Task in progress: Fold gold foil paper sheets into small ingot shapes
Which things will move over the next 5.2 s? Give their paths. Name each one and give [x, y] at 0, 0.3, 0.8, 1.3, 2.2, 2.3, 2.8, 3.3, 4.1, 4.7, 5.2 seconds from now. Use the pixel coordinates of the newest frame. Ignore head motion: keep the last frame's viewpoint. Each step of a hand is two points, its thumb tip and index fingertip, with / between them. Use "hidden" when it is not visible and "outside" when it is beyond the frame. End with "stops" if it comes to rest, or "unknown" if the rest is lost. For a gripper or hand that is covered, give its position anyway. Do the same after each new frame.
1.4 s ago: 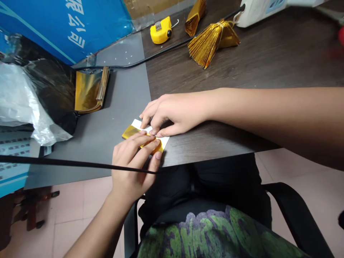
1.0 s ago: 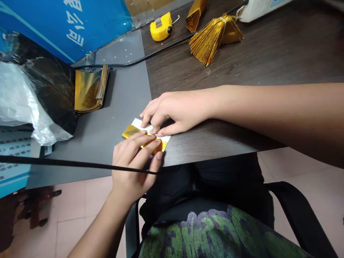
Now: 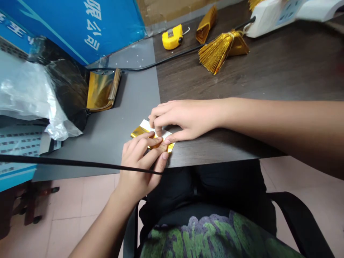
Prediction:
gold foil paper sheet with white backing: [154, 138] [149, 139] [150, 142] [151, 145] [152, 143] [151, 143] [151, 144] [152, 144] [151, 143] [155, 144] [151, 148]
left hand: [163, 153]/[167, 147] [162, 156]/[168, 150] [165, 161]/[162, 149] [163, 164]/[163, 153] [161, 164]/[163, 150] [162, 168]/[164, 153] [152, 172]/[157, 159] [161, 171]/[163, 150] [157, 171]/[138, 142] [151, 169]/[148, 154] [151, 169]/[151, 161]
right hand: [165, 140]/[164, 138] [164, 157]/[171, 154] [168, 159]/[174, 156] [150, 145]/[136, 136] [161, 151]/[135, 140] [161, 151]/[136, 137] [161, 150]/[134, 139] [160, 151]/[136, 136] [162, 150]/[135, 132] [165, 145]/[155, 147] [158, 157]/[154, 154]

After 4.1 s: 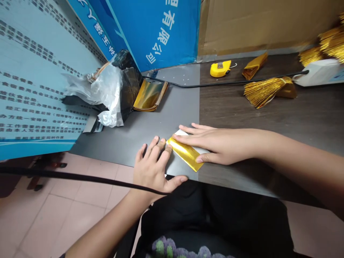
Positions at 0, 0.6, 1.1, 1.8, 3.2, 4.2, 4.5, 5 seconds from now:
gold foil paper sheet with white backing: [185, 151] [189, 154] [184, 156] [188, 154] [179, 160] [180, 157] stops
left hand: [188, 180]/[171, 146] [178, 175]/[179, 160] [178, 176]/[182, 168] [176, 174]/[182, 167] [174, 166]/[173, 157] [174, 161]/[170, 166] stops
right hand: [195, 161]/[173, 137] [200, 158]/[188, 156] [193, 166]/[185, 163] [210, 152]/[186, 130] [184, 166]/[188, 165] [183, 161]/[194, 168] stops

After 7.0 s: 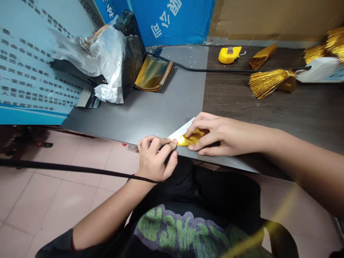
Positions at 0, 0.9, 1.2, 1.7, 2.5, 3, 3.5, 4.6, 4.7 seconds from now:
gold foil paper sheet with white backing: [185, 136] [185, 136] [184, 136] [185, 136] [184, 136] [184, 136] [184, 136] [195, 150] [196, 148]
left hand: [173, 151]/[175, 144] [174, 151]/[176, 144] [174, 152]/[177, 142] [177, 155]/[180, 143] [183, 157]/[185, 143] [184, 157]/[185, 144] [186, 158]/[185, 143] [178, 150]/[185, 134] [176, 148]/[182, 136]
right hand: [199, 155]/[191, 153] [196, 162]/[183, 150] [193, 159]/[181, 150] [198, 160]/[185, 154] [200, 158]/[190, 154] [201, 156]/[189, 150] [200, 156]/[192, 152] [195, 153]/[185, 149] [195, 151]/[185, 150]

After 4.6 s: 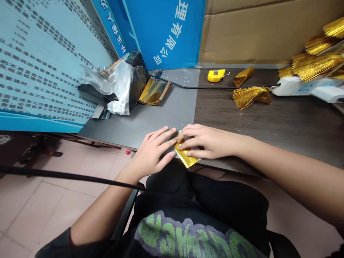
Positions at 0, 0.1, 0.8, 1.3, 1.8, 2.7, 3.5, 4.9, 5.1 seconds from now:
gold foil paper sheet with white backing: [187, 153] [187, 151] [176, 150] [176, 146] stops
left hand: [172, 153]/[179, 139] [170, 151]/[176, 141] [168, 152]/[164, 153] [166, 136]/[167, 130] [170, 142]/[167, 135] [165, 149]/[170, 143] [162, 145]/[164, 137] [162, 141]/[162, 140] [165, 142]/[166, 141]
right hand: [186, 154]/[178, 152] [185, 153]/[178, 152] [186, 148]/[181, 149] [185, 148]/[181, 147] [181, 148]/[174, 145] [180, 147]/[173, 142] stops

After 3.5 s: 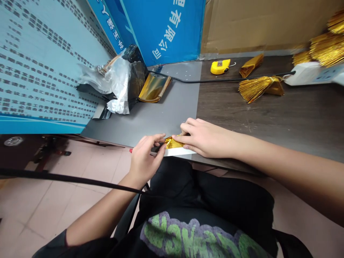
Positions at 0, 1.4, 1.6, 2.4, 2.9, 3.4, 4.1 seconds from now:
left hand: [163, 144]/[164, 136] [164, 140]/[163, 138] [166, 140]/[167, 140] [165, 148]/[173, 142] [168, 156]/[170, 142] [167, 158]/[171, 144] [166, 158]/[171, 143]

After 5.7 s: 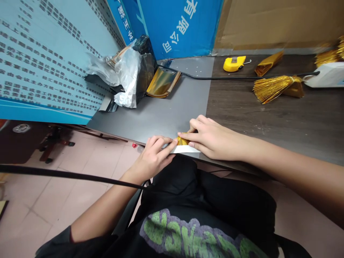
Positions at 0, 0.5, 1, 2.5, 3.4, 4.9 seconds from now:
gold foil paper sheet with white backing: [183, 145] [183, 144] [182, 144] [181, 147] [192, 147] [189, 142]
left hand: [172, 153]/[179, 141] [172, 152]/[178, 142] [172, 152]/[178, 142] [177, 154]/[176, 147] [189, 160]/[186, 151] [199, 156]/[197, 157]
right hand: [188, 143]/[177, 136] [187, 143]/[182, 137] [184, 153]/[178, 138] [187, 165]/[176, 138] [195, 149]/[182, 144] [204, 152]/[201, 156]

